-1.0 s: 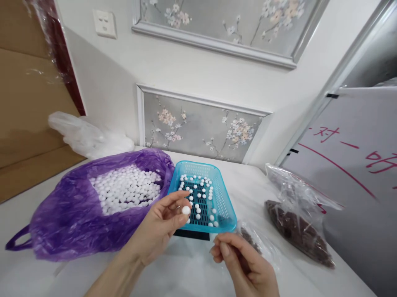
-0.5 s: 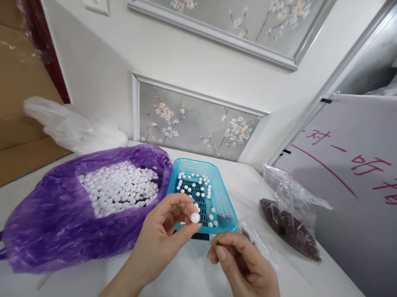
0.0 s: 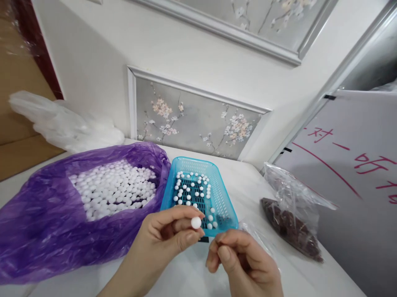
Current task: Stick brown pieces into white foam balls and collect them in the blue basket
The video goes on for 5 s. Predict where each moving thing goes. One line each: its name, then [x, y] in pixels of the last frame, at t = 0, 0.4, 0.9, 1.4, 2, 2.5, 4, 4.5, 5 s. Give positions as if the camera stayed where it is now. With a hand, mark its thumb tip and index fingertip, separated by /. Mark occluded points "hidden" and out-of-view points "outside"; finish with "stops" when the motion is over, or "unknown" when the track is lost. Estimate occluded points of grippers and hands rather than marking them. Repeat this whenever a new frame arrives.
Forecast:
white foam ball: [196, 223] [194, 231] [195, 229] [196, 230] [197, 232] [195, 232] hidden hidden hidden
small brown piece: [218, 243] [202, 242] [205, 238] [201, 238] [201, 239] [197, 240] hidden hidden hidden
left hand: [198, 233]/[198, 218] [200, 238]/[199, 231] [195, 229]/[198, 225] [197, 228]/[198, 229] [198, 232]/[198, 232] [197, 230]/[197, 234] [177, 200]/[189, 198] [123, 217]/[130, 218] [122, 208]/[130, 210]
right hand: [223, 246]/[221, 245] [209, 243]/[207, 244] [211, 242]/[208, 246] [207, 242]/[203, 250] [207, 240]/[200, 252] [207, 247]/[202, 244] unknown

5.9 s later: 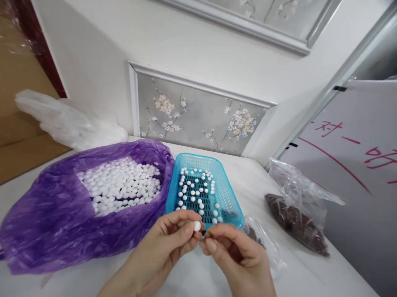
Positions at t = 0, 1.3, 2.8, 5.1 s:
white foam ball: [197, 226] [194, 229] [197, 237] hidden
left hand: [197, 226]/[198, 221] [196, 228]/[199, 230] [199, 239]/[198, 237] [198, 229]/[200, 225]
right hand: [207, 242]/[209, 236] [206, 244]/[206, 244] [197, 241]/[207, 244] [216, 247]/[212, 242]

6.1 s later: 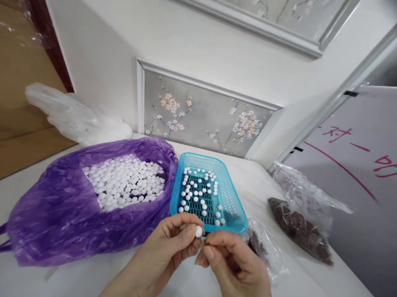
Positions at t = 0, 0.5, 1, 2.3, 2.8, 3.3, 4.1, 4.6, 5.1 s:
white foam ball: [198, 232] [200, 236] [202, 240] [201, 231] hidden hidden hidden hidden hidden
white foam ball: hidden hidden hidden hidden hidden hidden [218, 237] [209, 230] [205, 230]
small brown piece: hidden hidden hidden hidden hidden hidden [253, 240] [234, 244] [211, 236]
left hand: [200, 228]/[201, 226] [202, 235]/[204, 236] [204, 238]/[203, 239] [204, 232]/[196, 208] [175, 189]/[186, 186] [138, 193]/[144, 196] [222, 234]/[223, 236] [210, 230]/[213, 227] [206, 230]/[211, 228]

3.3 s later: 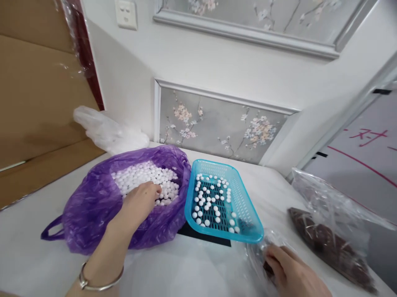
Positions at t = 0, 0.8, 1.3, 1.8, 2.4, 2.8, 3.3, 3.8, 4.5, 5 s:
white foam ball: hidden [233, 239] [224, 231] [220, 230] [222, 234] [222, 237] [223, 243] [215, 228] [217, 204] hidden
small brown piece: hidden [271, 248] [249, 246] [226, 236] [226, 239] [227, 240] [228, 242] [213, 228] hidden hidden
left hand: [157, 194]/[163, 198] [237, 236]/[237, 238] [225, 231]/[227, 228] [220, 230]/[226, 229] [225, 235]/[227, 240] [225, 238]/[226, 239] [228, 243]/[227, 242] [217, 227]/[218, 227] [216, 206]/[221, 197] [158, 191]/[159, 189]
right hand: [272, 252]/[264, 260] [279, 252]/[271, 246] [256, 249]/[255, 249] [231, 245]/[229, 241] [228, 241]/[233, 247] [226, 240]/[233, 245] [226, 244]/[235, 246] [272, 241]/[268, 239] [269, 258]/[262, 268] unknown

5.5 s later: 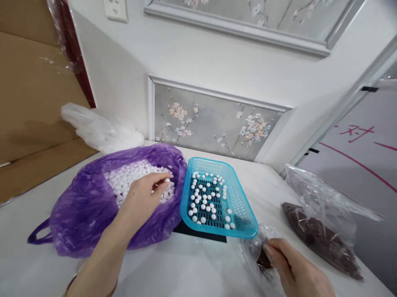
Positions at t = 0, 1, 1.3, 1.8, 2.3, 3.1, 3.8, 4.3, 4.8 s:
white foam ball: [167, 181] [213, 235] [213, 237] [214, 242] [215, 245] [207, 230] [213, 206] hidden hidden
small brown piece: [265, 245] [217, 243] [217, 243] [219, 246] [220, 244] [208, 235] hidden hidden hidden
left hand: [167, 183]/[171, 179] [217, 233]/[218, 236] [218, 236]/[216, 236] [218, 244]/[217, 244] [219, 248]/[217, 245] [207, 230]/[207, 226] [211, 207]/[217, 195] [150, 195]/[159, 190] [156, 196]/[162, 195]
right hand: [271, 246]/[268, 253] [222, 251]/[221, 252] [220, 246]/[224, 248] [217, 250]/[225, 250] [216, 250]/[224, 247] [269, 241]/[266, 239] [261, 252]/[255, 263] unknown

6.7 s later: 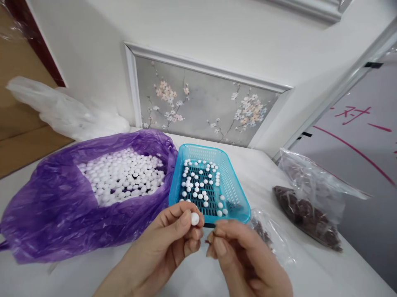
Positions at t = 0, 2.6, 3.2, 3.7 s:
white foam ball: [194, 219] [195, 245] [196, 245] [196, 238]
small brown piece: [210, 240] hidden [201, 246] hidden
left hand: [196, 213]/[197, 219] [195, 242]/[201, 242] [196, 242]/[201, 242] [197, 240]/[202, 236]

